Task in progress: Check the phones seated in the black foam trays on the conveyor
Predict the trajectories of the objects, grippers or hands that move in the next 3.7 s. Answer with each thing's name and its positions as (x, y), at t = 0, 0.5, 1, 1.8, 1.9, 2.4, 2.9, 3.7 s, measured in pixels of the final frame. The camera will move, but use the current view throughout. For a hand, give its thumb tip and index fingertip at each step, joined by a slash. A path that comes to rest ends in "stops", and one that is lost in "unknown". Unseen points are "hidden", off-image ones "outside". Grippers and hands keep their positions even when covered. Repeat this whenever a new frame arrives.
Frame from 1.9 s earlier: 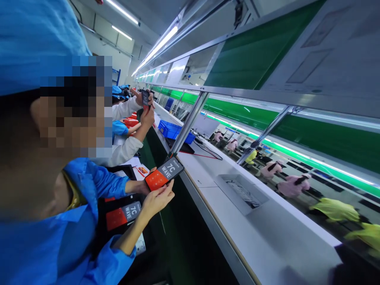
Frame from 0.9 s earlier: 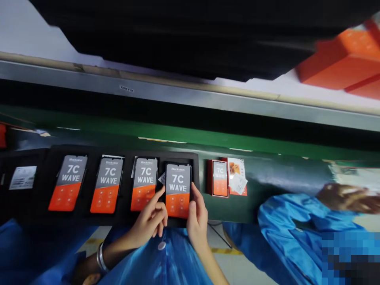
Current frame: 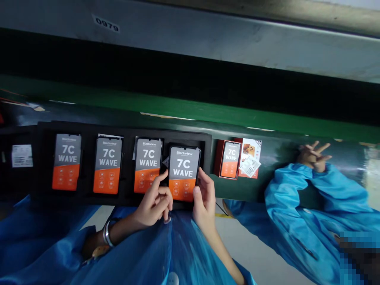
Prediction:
phone with grey-orange 7C WAVE film: (183, 173) (183, 176) (182, 182) (184, 180) (183, 181) (184, 180) (183, 182) (190, 182)
left hand: (171, 194)/(167, 171) (168, 194)/(167, 176) (163, 195)/(167, 179) (163, 197)/(167, 179) (163, 198)/(168, 179) (163, 198)/(167, 179) (164, 199)/(167, 180) (170, 206)/(172, 187)
right hand: (197, 186)/(200, 170) (194, 189)/(199, 176) (195, 196)/(200, 180) (200, 192)/(200, 177) stops

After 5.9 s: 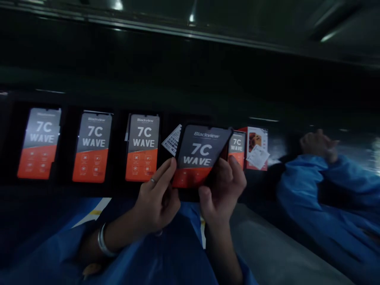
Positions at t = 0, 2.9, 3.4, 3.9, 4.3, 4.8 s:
phone with grey-orange 7C WAVE film: (199, 156) (188, 146) stops
left hand: (174, 190)/(176, 160) (165, 208)/(175, 204) (114, 184)/(121, 175) (121, 183)/(124, 167) (121, 181)/(127, 170) (124, 179)/(130, 164)
right hand: (199, 186)/(231, 157) (215, 170)/(210, 157) (146, 190)/(141, 170) (143, 202)/(139, 188) (143, 201)/(138, 200) (146, 189)/(143, 181)

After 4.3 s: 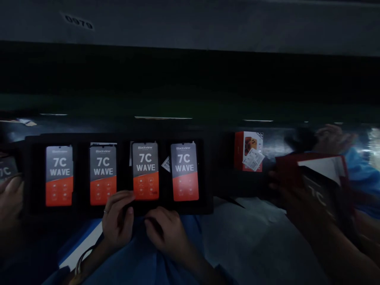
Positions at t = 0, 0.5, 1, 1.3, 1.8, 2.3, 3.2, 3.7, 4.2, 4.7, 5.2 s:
left hand: (129, 206)/(133, 197) (132, 204)/(135, 193) (132, 197)/(119, 171) (132, 191)/(122, 167) (131, 187)/(122, 164) (131, 185)/(122, 163) (134, 187)/(123, 164) (128, 188)/(119, 165) stops
right hand: (149, 221)/(144, 220) (150, 211)/(147, 204) (143, 188)/(160, 163) (144, 180)/(161, 160) (153, 175)/(163, 161) (153, 173)/(162, 160) (151, 175)/(163, 160) (154, 176)/(165, 160) (153, 176)/(163, 160) (145, 171)/(145, 155) (162, 173)/(161, 154)

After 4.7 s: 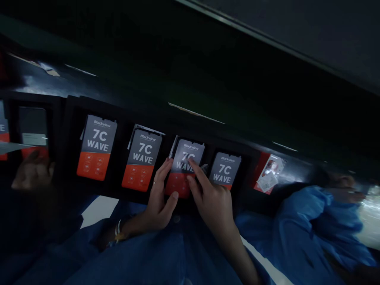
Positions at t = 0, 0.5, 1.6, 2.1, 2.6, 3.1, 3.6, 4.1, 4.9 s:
phone with grey-orange 7C WAVE film: (185, 167) (185, 167) (188, 171) (191, 175) (190, 176) (188, 175) (191, 176) (191, 175) (184, 166)
left hand: (176, 190)/(170, 163) (175, 190)/(172, 165) (168, 194)/(159, 165) (159, 201)/(150, 181) (159, 205)/(150, 189) (159, 209)/(153, 192) (160, 211)/(154, 196) (160, 209)/(155, 195) (117, 189)/(107, 165)
right hand: (191, 177)/(191, 158) (210, 186)/(213, 166) (192, 191)/(202, 169) (187, 198)/(206, 177) (186, 203)/(206, 180) (187, 203)/(205, 180) (191, 202)/(206, 180) (190, 203)/(205, 181) (146, 206)/(162, 175)

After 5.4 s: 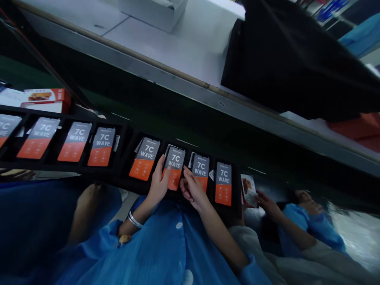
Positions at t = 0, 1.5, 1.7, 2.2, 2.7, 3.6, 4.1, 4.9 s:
phone with grey-orange 7C WAVE film: (173, 168) (173, 169) (173, 169) (175, 165) (174, 165) (175, 165) (174, 168) (172, 156)
right hand: (184, 169)/(184, 165) (183, 171)/(183, 167) (183, 170)/(184, 167) (183, 182)/(185, 168) (179, 176)/(185, 162) (184, 181)/(181, 172) (182, 180)/(177, 173) (154, 161)/(157, 158)

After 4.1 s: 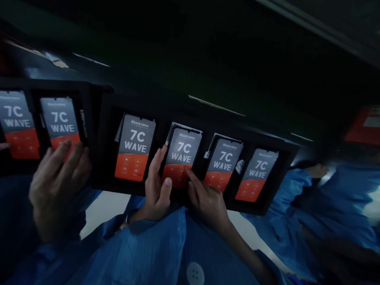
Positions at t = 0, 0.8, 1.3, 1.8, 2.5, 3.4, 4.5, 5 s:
phone with grey-orange 7C WAVE film: (135, 148) (138, 145) (141, 143) (142, 144) (142, 144) (141, 142) (141, 145) (133, 150)
right hand: (191, 183)/(186, 168) (142, 166)/(153, 147) (144, 155)/(154, 142) (149, 150)/(156, 145) (149, 151)/(155, 145) (148, 156)/(147, 133) (201, 156)/(196, 139) (270, 191)/(264, 182)

